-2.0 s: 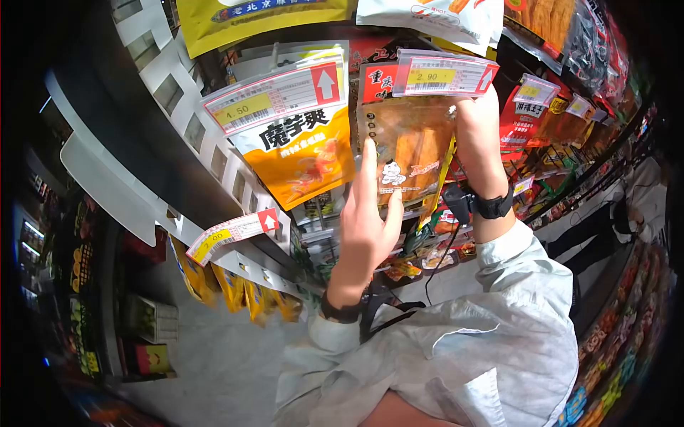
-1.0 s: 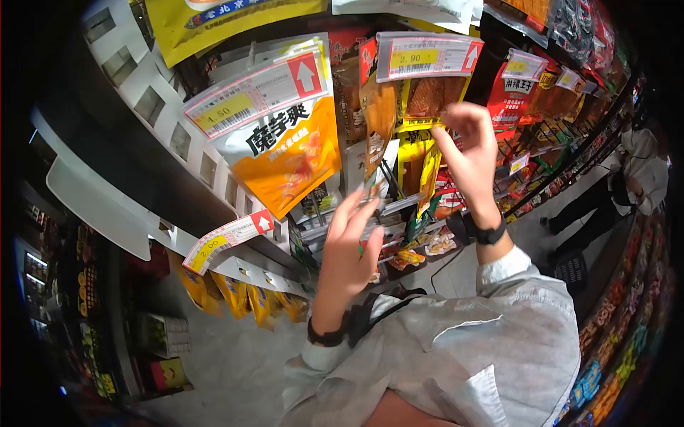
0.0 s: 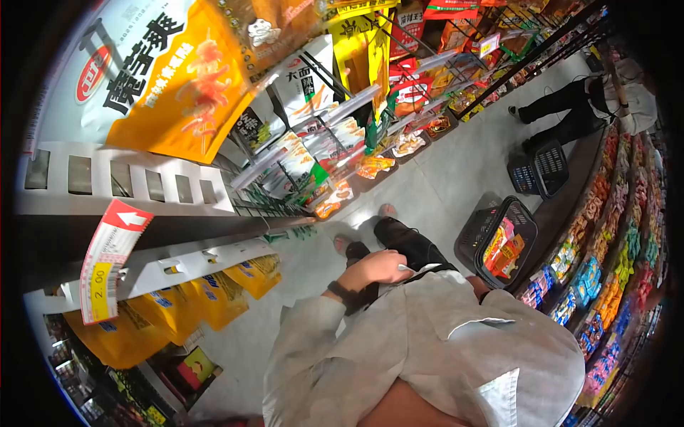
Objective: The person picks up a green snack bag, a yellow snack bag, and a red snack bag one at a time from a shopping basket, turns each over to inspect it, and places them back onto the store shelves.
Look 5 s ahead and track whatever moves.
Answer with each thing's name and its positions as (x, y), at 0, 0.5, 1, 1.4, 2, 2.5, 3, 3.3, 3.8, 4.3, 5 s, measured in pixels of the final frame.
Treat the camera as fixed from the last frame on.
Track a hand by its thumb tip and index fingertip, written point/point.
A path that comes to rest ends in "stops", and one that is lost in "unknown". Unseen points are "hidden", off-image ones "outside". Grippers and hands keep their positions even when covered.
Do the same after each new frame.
yellow snack bag: (495, 244) (495, 244) (495, 244) (495, 244) (495, 244) (495, 244) (495, 244) (495, 244) (497, 239) (547, 264) (524, 301)
left hand: (410, 275)/(405, 267) (456, 273)/(440, 277) (475, 296)/(463, 304) (418, 343)/(409, 336) (439, 345)/(430, 336) (506, 309)/(503, 302) (486, 267)/(469, 259) (473, 276)/(476, 253) (475, 267)/(479, 247) (543, 243)/(533, 232) (523, 303)/(523, 298)
right hand: (463, 287)/(459, 284) (466, 242)/(465, 243) (488, 263)/(485, 265) (483, 289)/(482, 289) (493, 306)/(492, 306) (523, 280)/(521, 281) (504, 273)/(501, 276) (491, 254)/(490, 254) (497, 243)/(497, 244) (550, 271)/(549, 264) (523, 305)/(523, 296)

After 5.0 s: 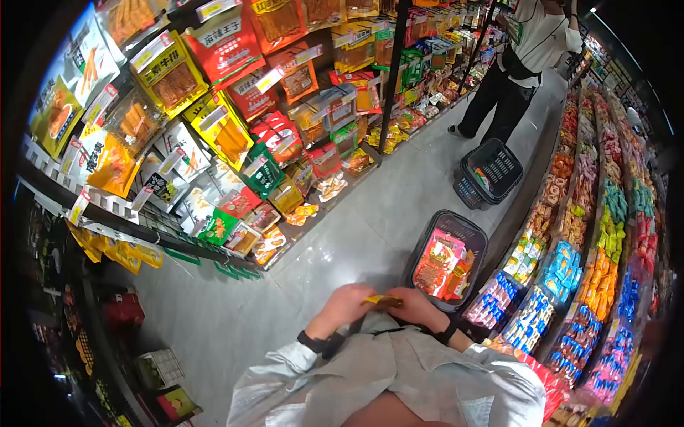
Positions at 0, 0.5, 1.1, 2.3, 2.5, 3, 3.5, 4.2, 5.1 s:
yellow snack bag: (382, 302) (328, 322) (355, 281) (369, 239) (347, 271) (304, 338) (320, 316) (370, 256) (246, 198)
left hand: (373, 303)/(374, 297) (322, 327)/(322, 314) (348, 289)/(349, 279) (349, 281)/(341, 275) (330, 309)/(323, 301) (317, 368)/(315, 355) (323, 335)/(318, 325) (368, 277)/(359, 272) (240, 214)/(238, 209)
right hand: (389, 310)/(386, 298) (342, 324)/(337, 316) (364, 280)/(354, 270) (386, 273)/(373, 256) (364, 301)/(350, 282) (327, 352)/(321, 340) (341, 329)/(327, 318) (389, 257)/(380, 254) (263, 210)/(262, 193)

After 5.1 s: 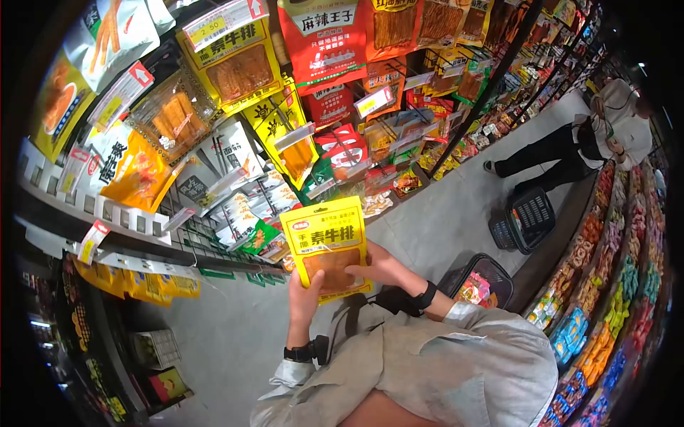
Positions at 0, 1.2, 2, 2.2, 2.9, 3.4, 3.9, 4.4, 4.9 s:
yellow snack bag: (328, 251) (275, 129) (252, 84) (248, 81) (245, 72) (238, 73) (237, 78) (235, 74) (234, 71)
left hand: (322, 272)/(316, 262) (267, 149)/(255, 138) (243, 108)/(231, 99) (241, 102)/(227, 90) (220, 42)/(206, 31) (207, 42)/(205, 34) (209, 43)/(205, 37) (200, 50)/(198, 39) (203, 47)/(196, 42)
right hand: (349, 270)/(346, 246) (294, 126)/(293, 103) (275, 74)/(296, 28) (260, 24)/outside (246, 15)/outside (235, 27)/(234, 11) (239, 20)/(239, 13) (245, 23)/(244, 11) (239, 18)/(243, 12)

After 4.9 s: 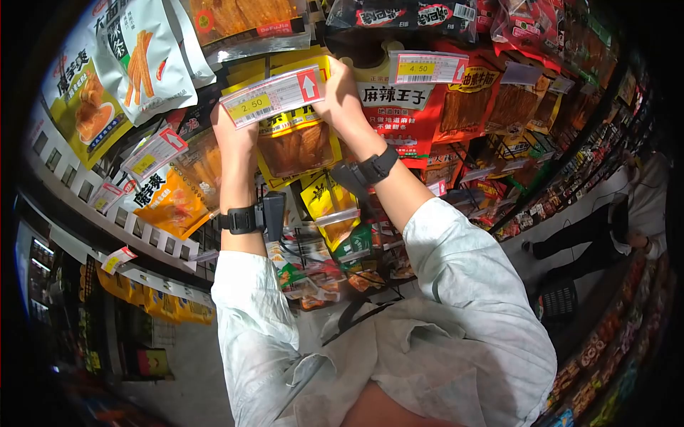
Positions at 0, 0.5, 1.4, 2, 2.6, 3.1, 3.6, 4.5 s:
red-orange snack bag: hidden hidden hidden (456, 382) (456, 382) (456, 382) (458, 378) (413, 411)
left hand: (255, 100)/(248, 91) (258, 137)/(225, 114) (313, 392)/(316, 389) (322, 404)/(324, 403) (351, 417)/(351, 417) (362, 421)/(359, 421) (356, 420)/(353, 420) (404, 398)/(409, 390)
right hand: (296, 77)/(302, 70) (319, 122)/(348, 81) (328, 368)/(326, 365) (418, 424)/(416, 420) (446, 425)/(444, 423) (456, 397)/(455, 397) (460, 390)/(463, 388) (419, 409)/(421, 402)

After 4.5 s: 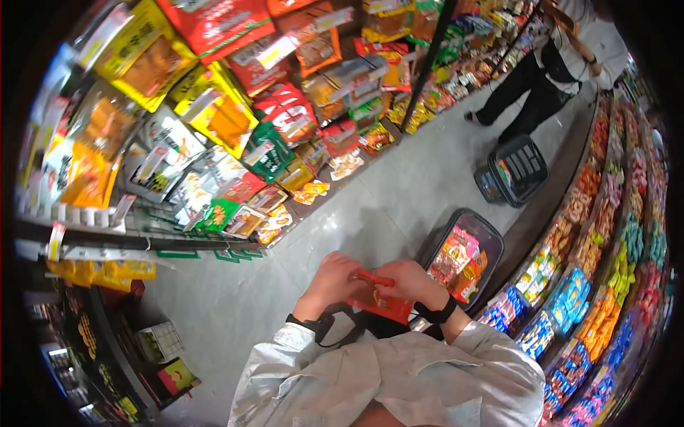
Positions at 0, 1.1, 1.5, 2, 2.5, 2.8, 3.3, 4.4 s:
red-orange snack bag: (379, 296) (364, 149) (326, 48) outside outside outside outside outside
left hand: (359, 281)/(360, 269) (350, 139)/(349, 131) (329, 40)/(325, 33) outside outside outside outside outside
right hand: (381, 289)/(379, 280) (389, 128)/(382, 119) (352, 28)/(352, 26) outside outside outside outside outside

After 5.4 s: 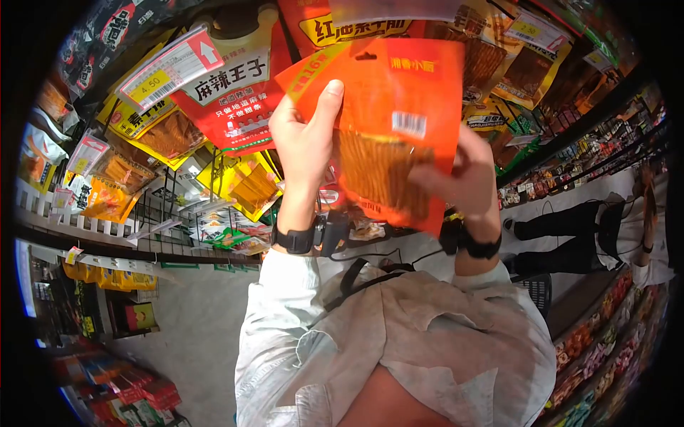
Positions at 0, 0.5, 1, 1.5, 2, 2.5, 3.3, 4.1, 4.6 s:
red-orange snack bag: (385, 130) (359, 135) (309, 156) (293, 174) (367, 115) (363, 74) (362, 64) (370, 50) (370, 50)
left hand: (335, 84)/(332, 73) (324, 80)/(326, 74) (305, 104)/(358, 82) (280, 105)/(331, 62) (324, 119)/(324, 93) (329, 80)/(321, 57) (328, 71)/(316, 50) (290, 246)/(273, 229) (299, 379)/(298, 382)
right hand: (415, 163)/(419, 133) (364, 204)/(371, 180) (286, 250)/(278, 228) (349, 191)/(358, 152) (399, 146)/(410, 126) (409, 17)/outside (399, 12)/outside (411, 218)/(424, 213) (422, 285)/(423, 287)

